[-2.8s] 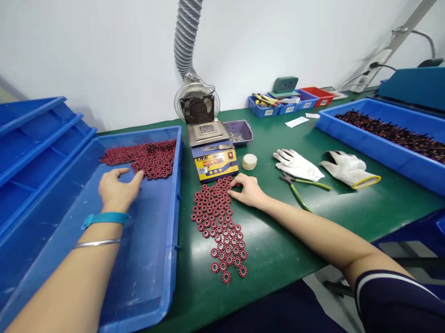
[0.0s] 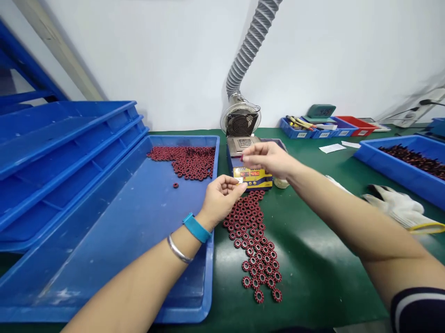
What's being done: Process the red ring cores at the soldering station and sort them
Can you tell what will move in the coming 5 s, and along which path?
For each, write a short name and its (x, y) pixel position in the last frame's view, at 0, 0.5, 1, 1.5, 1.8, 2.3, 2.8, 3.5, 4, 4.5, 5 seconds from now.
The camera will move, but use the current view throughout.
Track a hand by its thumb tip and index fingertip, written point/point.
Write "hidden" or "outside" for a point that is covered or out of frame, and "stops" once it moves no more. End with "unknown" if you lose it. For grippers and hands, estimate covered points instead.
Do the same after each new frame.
red wire-wound ring core: (243, 159) (197, 173) (184, 181) (172, 189) stops
red wire-wound ring core: hidden (265, 193) (261, 193) (256, 202) (252, 200) (260, 215) (265, 152) (245, 176) (248, 169) (249, 132) (245, 138)
left hand: (250, 185)/(239, 186) (205, 177)/(199, 178) unknown
right hand: (240, 160)/(243, 157) (272, 192)/(273, 188) (261, 196)/(262, 194) (257, 211)/(254, 205) (257, 213)/(250, 207) (266, 221)/(260, 216) (263, 156)/(263, 151) (248, 182)/(239, 177) (250, 175)/(242, 170) (252, 136)/(248, 134) (248, 141)/(245, 139)

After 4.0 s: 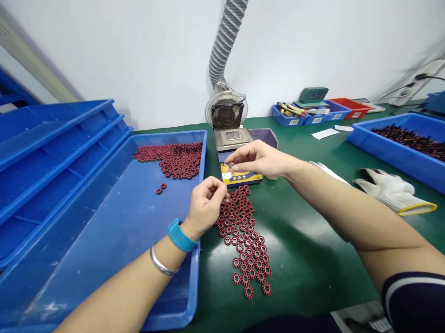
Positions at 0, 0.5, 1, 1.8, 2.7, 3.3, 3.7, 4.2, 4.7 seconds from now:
red wire-wound ring core: (230, 166) (233, 124) (231, 131) (232, 122) (233, 128) (231, 134) (232, 131) (226, 185) (154, 193)
left hand: (230, 184)/(225, 193) (237, 190)/(229, 198) (240, 194)/(232, 201) (241, 197)/(234, 203) (243, 202)/(236, 207) (245, 204)/(236, 209) (244, 203)/(236, 207) (233, 184)/(224, 188) (161, 193)/(151, 195)
right hand: (231, 172)/(224, 166) (237, 128)/(232, 126) (234, 133)/(231, 132) (234, 126)/(230, 125) (233, 131)/(232, 129) (233, 136)/(230, 134) (230, 134)/(231, 133) (231, 194)/(227, 190) (253, 198)/(253, 192)

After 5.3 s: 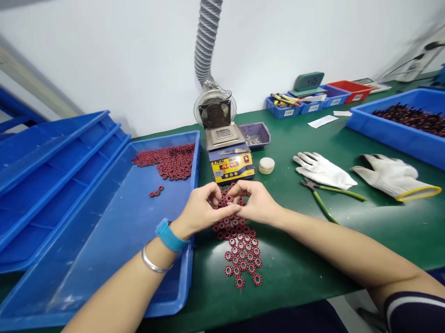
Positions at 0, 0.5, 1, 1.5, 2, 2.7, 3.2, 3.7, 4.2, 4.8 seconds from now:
red wire-wound ring core: (228, 197) (227, 203) (229, 169) (210, 182) (214, 158) (217, 127) (215, 132) (209, 168) (164, 179) (144, 202)
left hand: (237, 206)/(220, 203) (224, 197)/(214, 213) (211, 180)/(212, 189) (215, 182)/(212, 188) (207, 177)/(202, 180) (238, 214)/(233, 209) (238, 215)/(234, 209) (224, 189)/(219, 185) (174, 182)/(167, 187) (148, 201)/(139, 204)
right hand: (230, 207)/(232, 200) (226, 220)/(230, 211) (227, 180)/(230, 174) (211, 192)/(214, 184) (214, 163)/(219, 157) (219, 130)/(218, 129) (218, 134)/(217, 131) (210, 171)/(215, 164) (245, 185)/(245, 181) (240, 186)/(241, 186)

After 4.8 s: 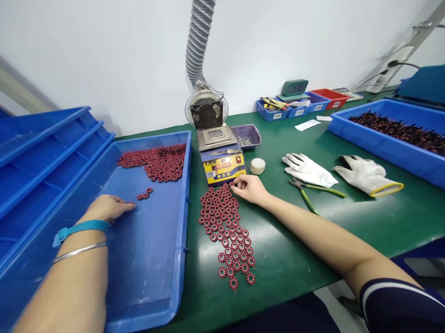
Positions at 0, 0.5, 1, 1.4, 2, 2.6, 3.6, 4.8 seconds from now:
red wire-wound ring core: (230, 185) (224, 165) (212, 123) (210, 129) (207, 125) (213, 186) hidden (157, 204)
red wire-wound ring core: hidden hidden hidden hidden hidden hidden (238, 199) (223, 153)
left hand: (135, 205)/(124, 208) (219, 198)/(213, 189) (225, 216)/(220, 209) (225, 216)/(219, 210) (223, 207)/(219, 201) (216, 187)/(211, 190) (188, 182)/(182, 177) (214, 186)/(208, 186)
right hand: (232, 187)/(233, 186) (217, 168)/(224, 164) (214, 125)/(211, 124) (212, 132)/(210, 128) (205, 129)/(206, 128) (212, 194)/(213, 194) (234, 206)/(235, 202) (221, 162)/(220, 157)

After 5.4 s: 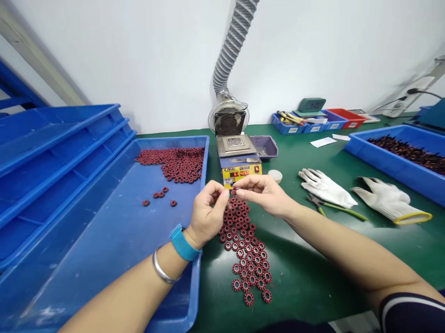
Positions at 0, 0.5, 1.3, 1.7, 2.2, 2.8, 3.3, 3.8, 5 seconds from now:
red wire-wound ring core: (232, 189) (241, 145) (230, 138) (231, 141) (230, 166) (177, 197) (168, 213) stops
red wire-wound ring core: hidden hidden hidden hidden hidden hidden (247, 206) (233, 206) (249, 157)
left hand: (230, 188)/(225, 198) (230, 185)/(225, 191) (237, 192)/(231, 194) (238, 194)/(233, 195) (240, 193)/(230, 191) (185, 200)/(181, 201) (170, 213)/(164, 213) (246, 213)/(224, 212) (241, 197)/(231, 209)
right hand: (235, 195)/(234, 189) (237, 149)/(237, 147) (231, 138)/(230, 136) (230, 140)/(230, 137) (227, 166)/(229, 164) (257, 201)/(256, 200) (247, 210)/(249, 207) (236, 220)/(234, 208) (245, 161)/(247, 157)

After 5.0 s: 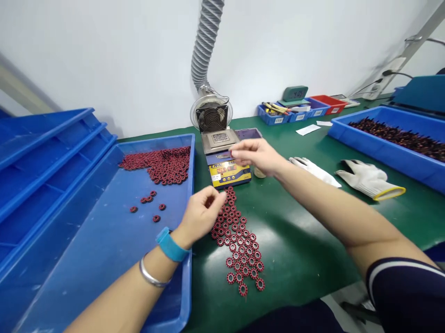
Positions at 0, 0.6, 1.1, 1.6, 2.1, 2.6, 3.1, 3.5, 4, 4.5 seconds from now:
red wire-wound ring core: (232, 153) (217, 128) (215, 134) (221, 122) (223, 131) (219, 185) (189, 183) (225, 196) (230, 197) (237, 131)
left hand: (226, 193)/(218, 206) (236, 214)/(228, 218) (236, 216)/(229, 219) (236, 216)/(229, 220) (236, 218)/(230, 222) (231, 197)/(221, 191) (202, 188)/(194, 188) (231, 199)/(220, 200) (211, 186)/(209, 196) (225, 202)/(220, 208)
right hand: (227, 157)/(230, 152) (212, 124)/(217, 117) (215, 131)/(213, 123) (219, 124)/(223, 121) (220, 131)/(225, 129) (222, 187)/(226, 183) (247, 197)/(247, 197) (224, 207)/(222, 198) (229, 203)/(229, 196) (240, 136)/(236, 134)

